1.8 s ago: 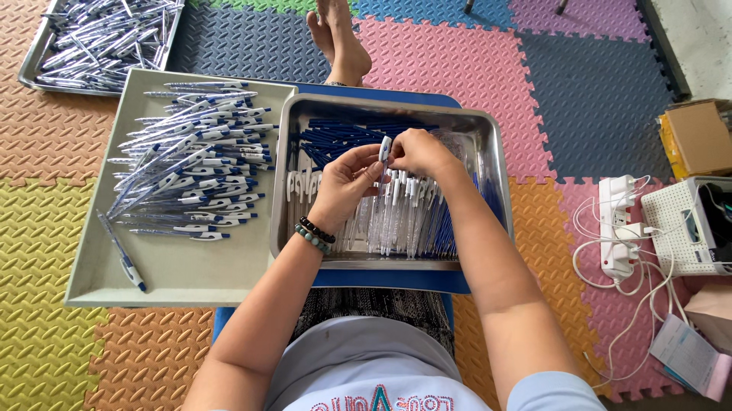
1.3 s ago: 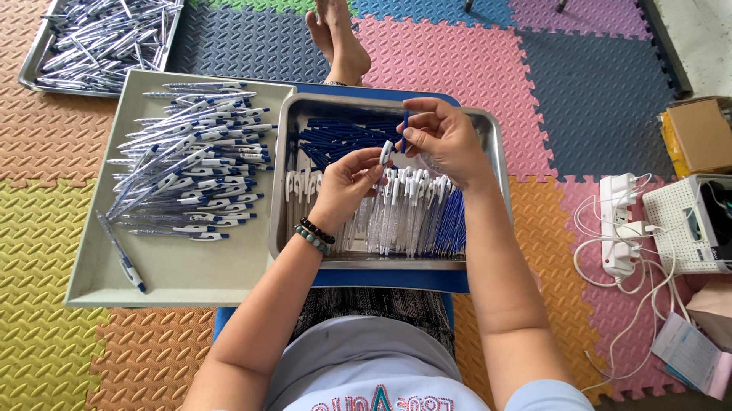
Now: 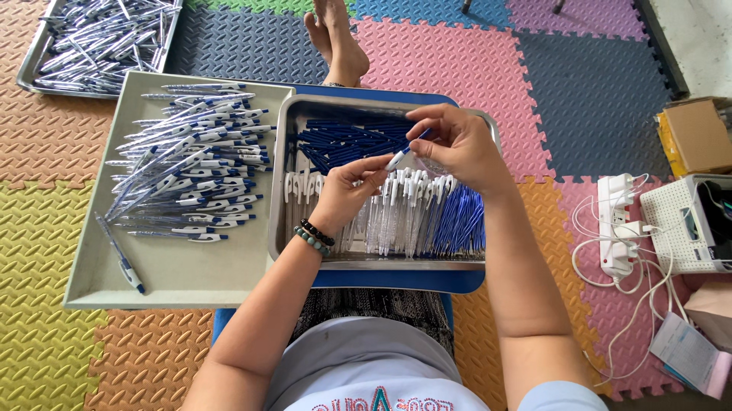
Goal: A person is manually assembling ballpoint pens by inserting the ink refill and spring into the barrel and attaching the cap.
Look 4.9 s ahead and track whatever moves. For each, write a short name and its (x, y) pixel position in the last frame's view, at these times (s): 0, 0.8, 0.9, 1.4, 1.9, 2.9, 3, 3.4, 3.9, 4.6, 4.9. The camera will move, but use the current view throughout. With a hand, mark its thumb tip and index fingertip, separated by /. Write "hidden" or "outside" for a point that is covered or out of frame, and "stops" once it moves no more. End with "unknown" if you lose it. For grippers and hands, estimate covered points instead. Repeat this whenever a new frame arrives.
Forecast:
clear pen barrel with white clip: (390, 167) (385, 165) (384, 166) (384, 167) (385, 169) (211, 139) (200, 152) (154, 207) stops
dark blue pen plunger: (416, 140) (399, 138) (398, 141) (397, 145) hidden hidden hidden hidden hidden hidden hidden
clear pen barrel with white clip: hidden hidden hidden hidden hidden hidden hidden hidden (367, 177) (390, 176) (389, 175)
left hand: (387, 173)/(389, 155) (385, 171)/(386, 155) (386, 171)/(387, 155) (384, 172)/(386, 157) (385, 173)/(387, 157) (210, 144)/(213, 131) (214, 146)/(211, 131) (374, 191)/(367, 170) (372, 192)/(367, 175) (393, 189)/(390, 168) (392, 189)/(389, 167)
right hand: (409, 147)/(413, 115) (398, 137)/(401, 124) (400, 131)/(399, 128) (394, 142)/(395, 140) (394, 142)/(396, 143) (435, 145)/(437, 140) (435, 147)/(439, 142) (441, 157)/(440, 152) (435, 153)/(435, 147) (408, 143)/(415, 130) (404, 146)/(412, 137)

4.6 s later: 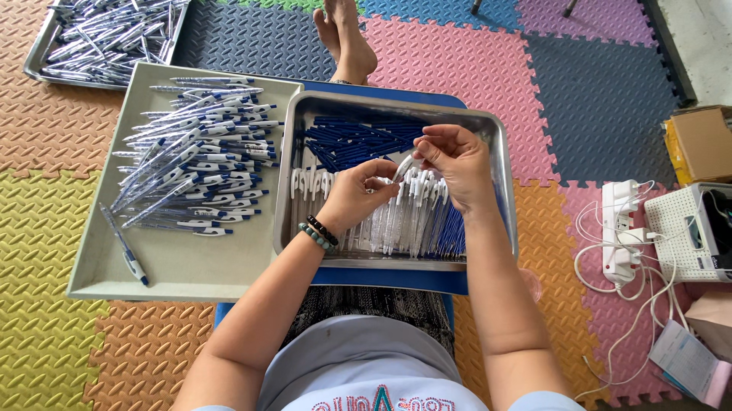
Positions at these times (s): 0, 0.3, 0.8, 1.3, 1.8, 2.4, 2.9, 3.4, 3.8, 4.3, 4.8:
clear pen barrel with white clip: (398, 176) (398, 175) (396, 173) (394, 171) (394, 172) (401, 182) (400, 179) (387, 163) (374, 154) (375, 157) (384, 163)
blue ink refill: hidden hidden hidden hidden hidden (465, 144) (420, 150) hidden hidden hidden hidden
dark blue pen plunger: hidden hidden hidden hidden hidden hidden hidden hidden hidden (397, 148) (408, 125)
left hand: (400, 189)/(398, 168) (400, 188)/(397, 166) (400, 188)/(397, 167) (396, 186)/(394, 161) (395, 184)/(395, 163) (401, 194)/(404, 172) (401, 193)/(404, 171) (391, 174)/(391, 153) (379, 163)/(374, 143) (381, 166)/(377, 145) (388, 173)/(386, 152)
right hand: (417, 143)/(425, 130) (413, 146)/(422, 137) (433, 153)/(437, 146) (450, 203)/(460, 206) (448, 206)/(455, 205) (496, 126)/(501, 124) (424, 141)/(436, 132) (418, 128)/(420, 125) (395, 161)/(396, 161) (397, 142)/(396, 125) (407, 121)/(416, 100)

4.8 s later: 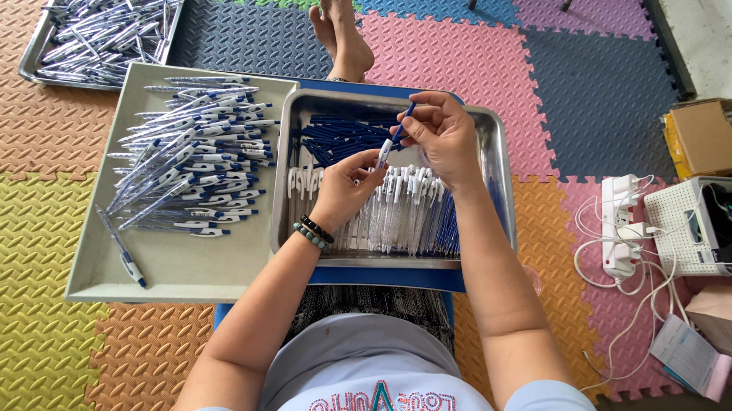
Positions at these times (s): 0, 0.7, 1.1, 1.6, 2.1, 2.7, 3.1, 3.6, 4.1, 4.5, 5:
clear pen barrel with white clip: (381, 161) (383, 161) (385, 160) (381, 159) (379, 158) (378, 156) (379, 157) (367, 152) (210, 143) (172, 187) (172, 187)
dark blue pen plunger: (404, 122) (399, 129) (401, 129) (388, 129) (387, 134) (392, 136) (389, 135) (387, 134) hidden hidden hidden
left hand: (385, 171)/(383, 149) (385, 171)/(386, 149) (385, 171)/(386, 151) (386, 170)/(383, 148) (383, 167)/(382, 148) (379, 165)/(380, 147) (378, 167)/(380, 149) (364, 162)/(368, 146) (196, 155)/(206, 141) (325, 157)/(335, 150) (352, 170)/(362, 147)
right hand: (402, 119)/(412, 97) (394, 134)/(395, 114) (395, 135)/(398, 116) (387, 135)/(386, 116) (390, 128)/(388, 117) (392, 135)/(391, 133) (392, 137)/(394, 138) (405, 137)/(401, 123) (439, 147)/(438, 139) (438, 152)/(438, 144) (456, 154)/(456, 148)

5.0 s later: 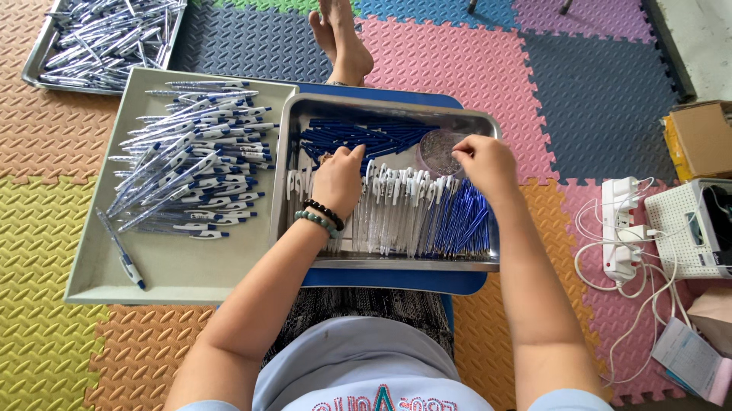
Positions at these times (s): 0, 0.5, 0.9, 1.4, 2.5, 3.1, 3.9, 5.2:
clear pen barrel with white clip: hidden hidden (381, 194) (386, 169) (390, 168) (396, 169) (399, 172) (404, 173)
left hand: (351, 172)/(361, 149) (368, 180)/(372, 166) (391, 215)/(383, 192) (388, 192)/(384, 174) (391, 192)/(390, 169) (394, 193)/(394, 169) (397, 193)/(397, 166) (398, 189)/(403, 167)
right hand: (455, 156)/(455, 150) (437, 159)/(438, 150) (448, 160)/(445, 152) (447, 158)/(452, 148) (443, 145)/(457, 138) (439, 130)/(446, 125) (425, 154)/(428, 146) (469, 115)/(486, 109)

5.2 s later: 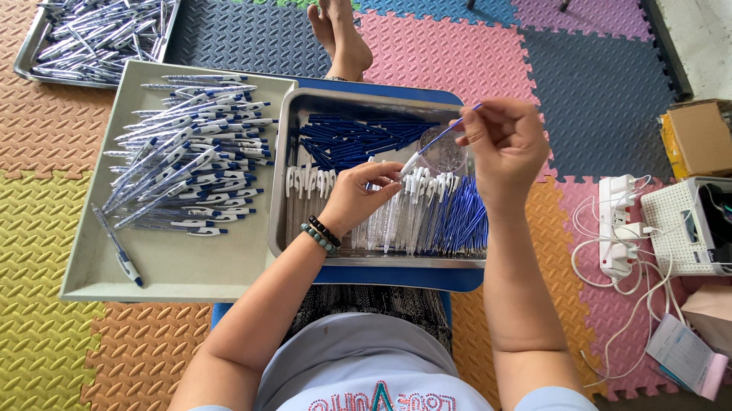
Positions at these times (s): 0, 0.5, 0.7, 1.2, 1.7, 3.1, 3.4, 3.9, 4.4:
clear pen barrel with white clip: (404, 170) (399, 164) (383, 146) (357, 132) (361, 134) (388, 152) stops
blue ink refill: (447, 130) (403, 154) hidden hidden hidden hidden hidden hidden hidden
left hand: (398, 186)/(403, 164) (397, 183)/(397, 158) (388, 168)/(382, 143) (365, 152)/(356, 131) (368, 155)/(360, 133) (384, 174)/(385, 151) stops
right hand: (470, 111)/(487, 106) (411, 141)/(414, 139) (415, 122)/(416, 119) (370, 165)/(389, 165) (367, 174)/(380, 164) (405, 108)/(413, 100) (401, 111)/(417, 106) (404, 117)/(414, 107) (401, 123)/(405, 123)

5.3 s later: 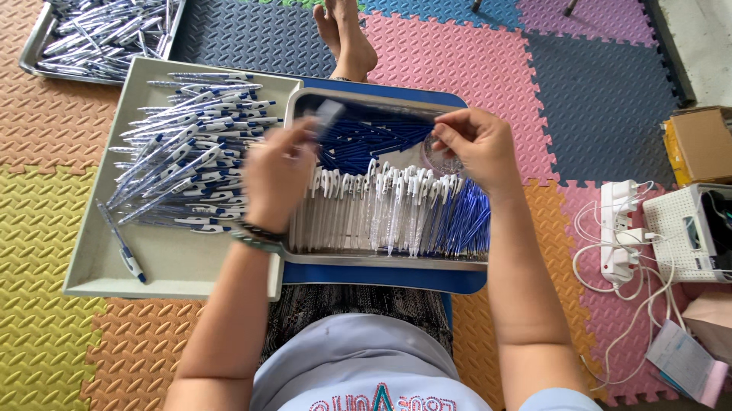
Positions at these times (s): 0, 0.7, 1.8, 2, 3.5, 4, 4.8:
clear pen barrel with white clip: hidden hidden hidden hidden (404, 173) (403, 172) (412, 185)
pile of assembled pens: (199, 151) (199, 156) (198, 169) stops
left hand: (306, 149)/(311, 122) (207, 160)/(202, 143) (310, 187)/(312, 172) (404, 206)/(393, 191) (406, 180)/(404, 163) (404, 180)/(402, 164) (411, 193)/(413, 176)
right hand: (435, 127)/(438, 121) (447, 146)/(447, 146) (458, 153)/(460, 148) (459, 156)/(460, 153) (414, 156)/(420, 149) (448, 209)/(452, 196) (482, 153)/(513, 137)

